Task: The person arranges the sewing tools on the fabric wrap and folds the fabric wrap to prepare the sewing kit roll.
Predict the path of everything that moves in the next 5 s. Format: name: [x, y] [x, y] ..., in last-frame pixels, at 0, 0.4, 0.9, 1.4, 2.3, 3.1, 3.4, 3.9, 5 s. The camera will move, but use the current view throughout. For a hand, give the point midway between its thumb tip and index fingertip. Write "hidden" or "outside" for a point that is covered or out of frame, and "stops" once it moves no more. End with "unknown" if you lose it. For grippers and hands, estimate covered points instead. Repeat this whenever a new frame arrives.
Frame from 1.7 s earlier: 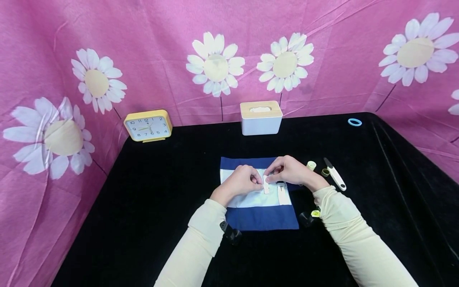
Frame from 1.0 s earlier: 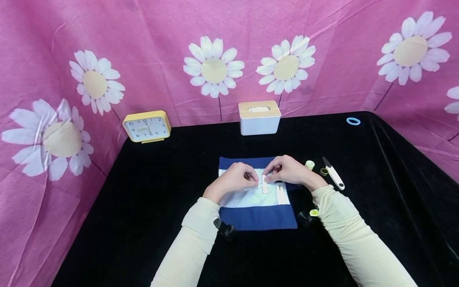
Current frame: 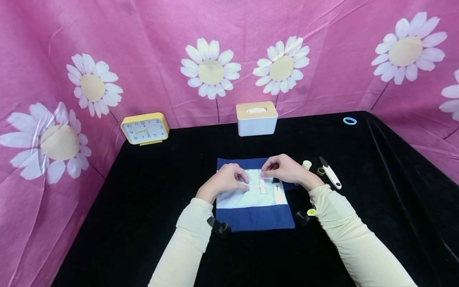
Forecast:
white thread snips with black cap: [331, 173] [331, 173] [331, 173] [331, 173] [330, 173] [330, 173] [332, 172] [333, 170] [314, 171]
right hand: [267, 175] [265, 165] [304, 140] [330, 149] [327, 161] [327, 161] [328, 160] [329, 157] [312, 156]

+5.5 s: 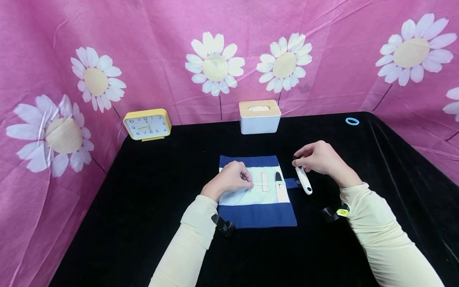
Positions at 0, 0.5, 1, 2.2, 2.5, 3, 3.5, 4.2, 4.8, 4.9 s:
white thread snips with black cap: [302, 175] [292, 178] [279, 175] [258, 166] stops
right hand: [301, 161] [292, 164] [279, 161] [261, 152] [261, 153] stops

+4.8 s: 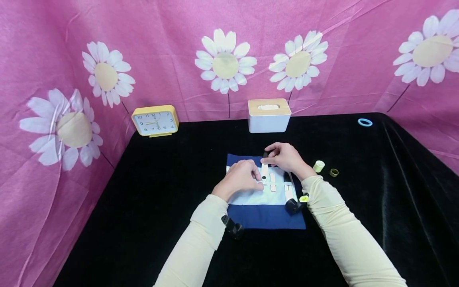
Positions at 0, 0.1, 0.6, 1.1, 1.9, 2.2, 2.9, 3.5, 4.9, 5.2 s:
white thread snips with black cap: [265, 166] [265, 166] [265, 168] [264, 170] [264, 177] [264, 180] [265, 184] [265, 185] [265, 189] [265, 190]
right hand: [270, 156] [270, 156] [269, 157] [268, 160] [267, 166] [267, 168] [268, 172] [268, 172] [269, 177] [269, 178]

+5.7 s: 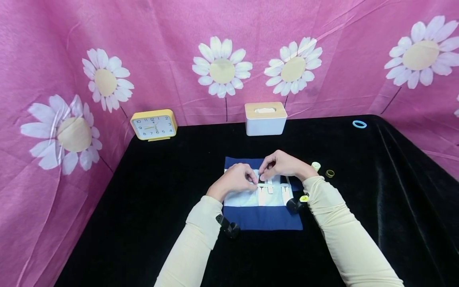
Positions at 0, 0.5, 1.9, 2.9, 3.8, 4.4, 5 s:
brass thimble ring: [330, 173] [330, 173] [330, 173] [330, 173] [330, 172] [333, 167] [305, 164]
left hand: [261, 188] [261, 188] [261, 188] [247, 185] stops
right hand: [266, 177] [266, 167] [336, 166] [335, 173] [335, 172] [338, 167] [308, 165]

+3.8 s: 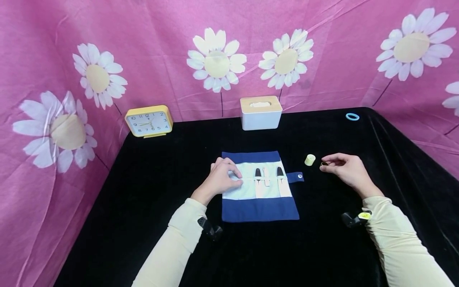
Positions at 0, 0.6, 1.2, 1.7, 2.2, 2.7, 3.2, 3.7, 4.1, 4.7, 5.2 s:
brass thimble ring: [324, 164] [327, 159] [300, 157] [260, 164] [249, 168] [248, 170] [248, 171] stops
right hand: [329, 164] [332, 159] [303, 158] [263, 166] [251, 170] [251, 172] [252, 171] [254, 172] stops

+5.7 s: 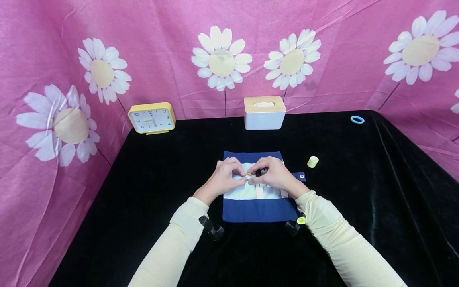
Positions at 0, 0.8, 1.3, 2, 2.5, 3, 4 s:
left hand: [250, 180] [250, 180] [250, 181] [250, 181] [250, 181] [250, 182] [240, 172]
right hand: [252, 178] [253, 178] [254, 179] [254, 180] [254, 181] [254, 181] [266, 161]

